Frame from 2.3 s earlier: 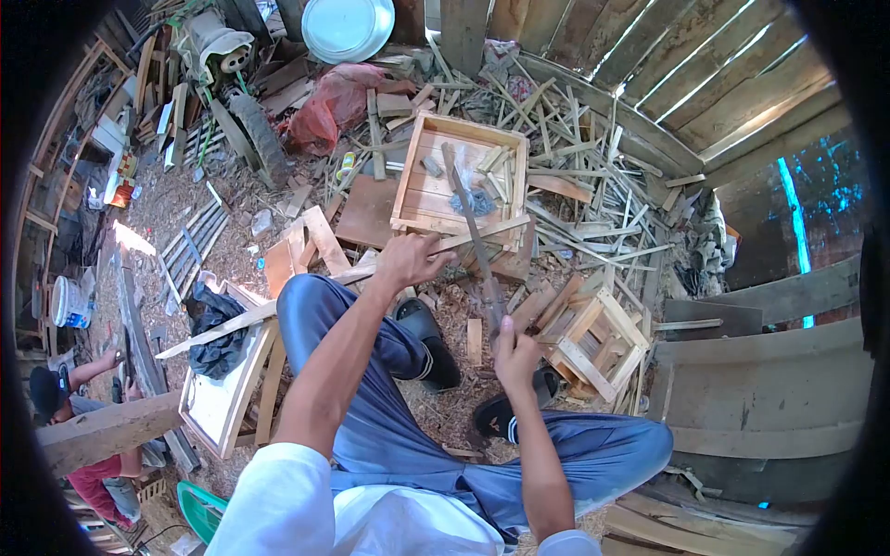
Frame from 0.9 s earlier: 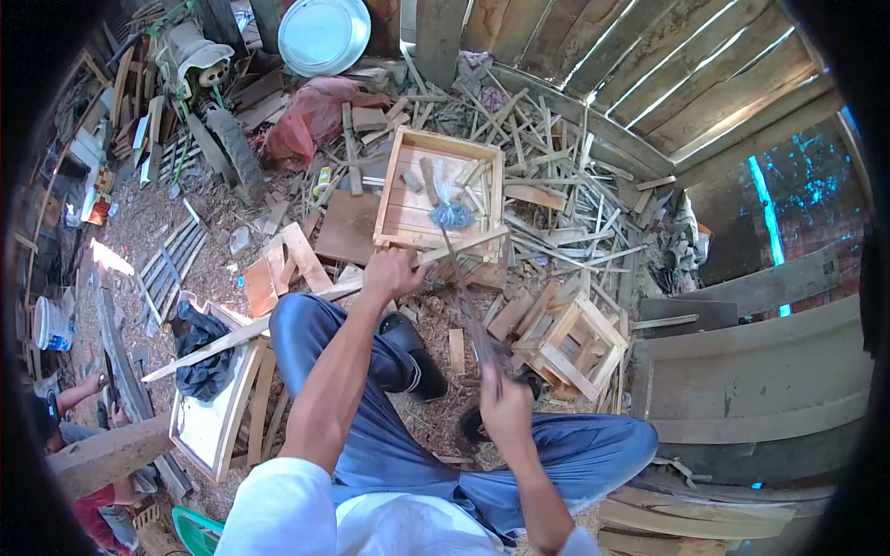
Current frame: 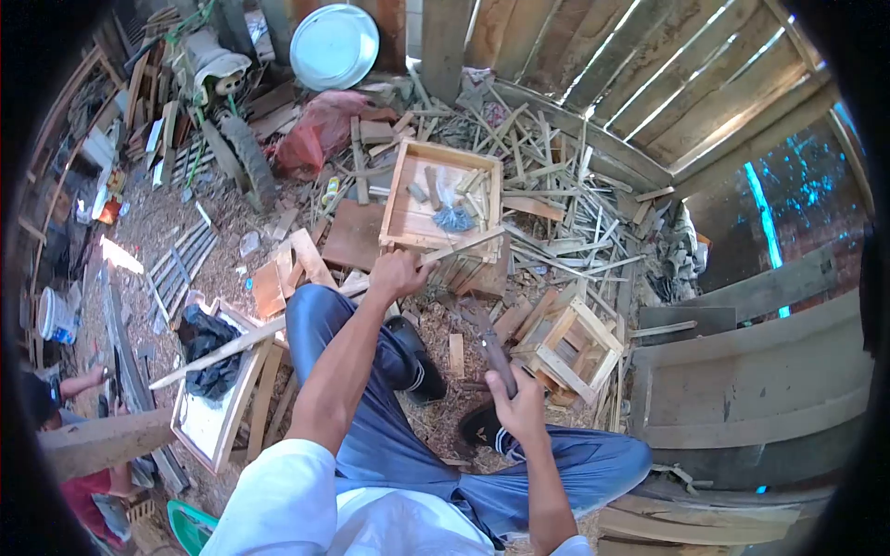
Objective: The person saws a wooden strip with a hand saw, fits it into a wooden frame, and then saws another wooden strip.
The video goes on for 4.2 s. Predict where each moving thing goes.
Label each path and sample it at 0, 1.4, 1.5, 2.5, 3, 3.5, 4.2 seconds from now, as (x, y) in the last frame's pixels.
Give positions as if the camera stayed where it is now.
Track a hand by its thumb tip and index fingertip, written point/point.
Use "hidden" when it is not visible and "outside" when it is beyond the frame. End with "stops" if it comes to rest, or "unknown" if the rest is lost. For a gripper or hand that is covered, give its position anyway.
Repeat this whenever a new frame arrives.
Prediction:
hand saw: (480, 327) (453, 248) (453, 244) (442, 242) (434, 254) (430, 249) (460, 311)
long wooden strip: (338, 293) (337, 293) (340, 294) (337, 289) (324, 296) (323, 294) (318, 292)
left hand: (435, 259)/(412, 265) (436, 259)/(410, 265) (437, 259)/(410, 265) (427, 254)/(397, 264) (414, 258)/(380, 267) (414, 257)/(380, 266) (412, 253)/(385, 257)
right hand: (491, 370)/(497, 372) (467, 292)/(473, 309) (471, 290)/(470, 312) (456, 279)/(462, 299) (444, 285)/(448, 299) (446, 292)/(451, 311) (483, 363)/(487, 382)

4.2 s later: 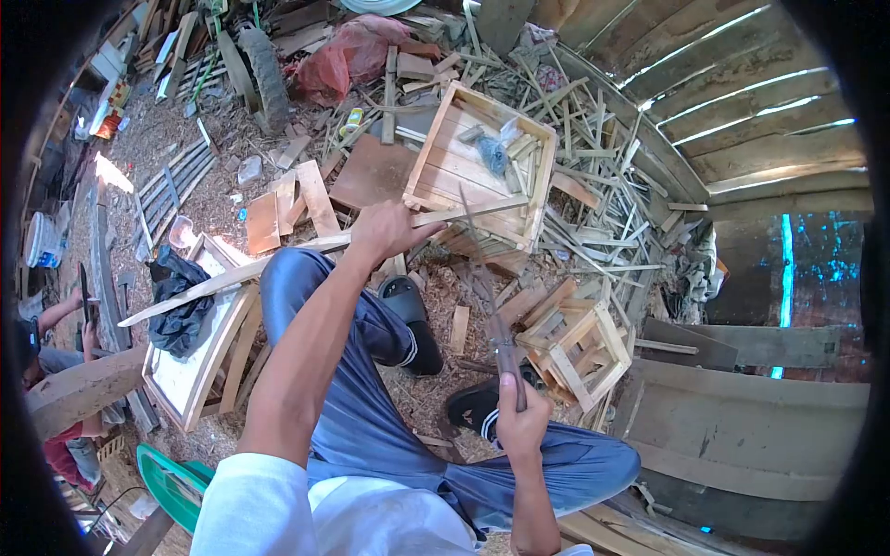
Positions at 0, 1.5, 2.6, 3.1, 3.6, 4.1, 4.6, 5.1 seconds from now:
hand saw: (491, 306) (467, 236) (472, 212) (541, 263) (543, 267) (548, 217) (524, 183) (517, 209)
long wooden strip: (320, 245) (318, 247) (317, 246) (313, 244) (255, 274) stops
short wooden slat: hidden hidden hidden hidden (487, 198) (472, 156) (410, 131) (403, 129)
left hand: (443, 221)/(408, 216) (440, 224)/(404, 222) (438, 223)/(403, 219) (439, 221)/(409, 207) (470, 214)/(476, 207) (454, 172)/(444, 161) (428, 135)/(421, 134) (418, 141)/(412, 135)
right hand: (506, 373)/(504, 391) (478, 294)/(478, 314) (489, 275)/(475, 295) (540, 305)/(535, 310) (551, 308)/(544, 317) (528, 269)/(537, 278) (477, 227)/(495, 232) (496, 118)/(496, 110)

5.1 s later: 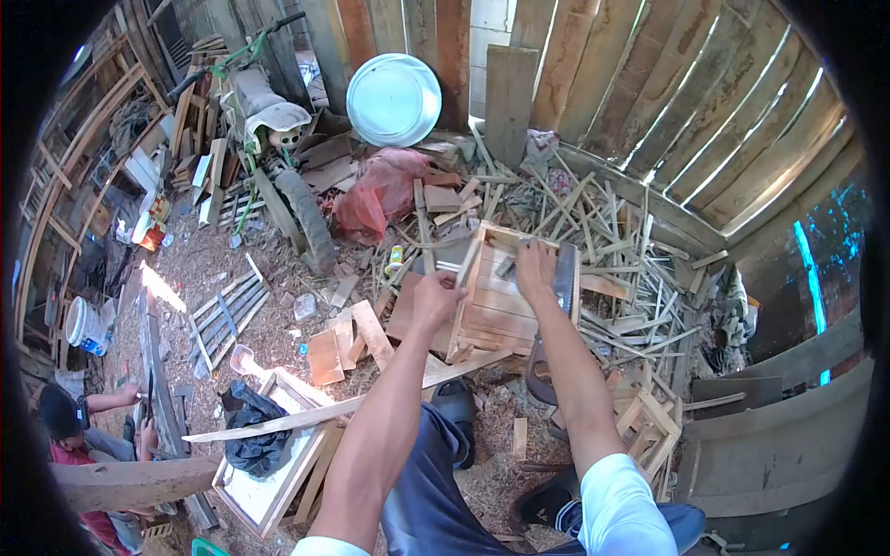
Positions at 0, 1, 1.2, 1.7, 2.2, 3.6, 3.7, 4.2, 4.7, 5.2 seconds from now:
short wooden slat: (448, 278) (552, 257) (595, 282) (633, 452) (637, 423) stops
short wooden slat: (526, 252) (607, 262) (694, 371) (665, 457) (655, 442) (652, 441) stops
left hand: (463, 288)/(457, 282) (561, 285)/(546, 280) (587, 304)/(575, 298) (637, 446)/(631, 447) (638, 431)/(631, 430) (636, 436)/(628, 435) (634, 435)/(627, 433) (639, 438)/(629, 431) (633, 437)/(623, 429) (631, 437)/(621, 430)
right hand: (524, 250)/(523, 242) (604, 270)/(610, 258) (697, 379)/(695, 368) (663, 464)/(664, 456) (655, 444)/(653, 440) (650, 446)/(649, 445) (651, 445)/(649, 444) (652, 446)/(649, 444) (652, 446)/(651, 444) (638, 447)/(636, 449)

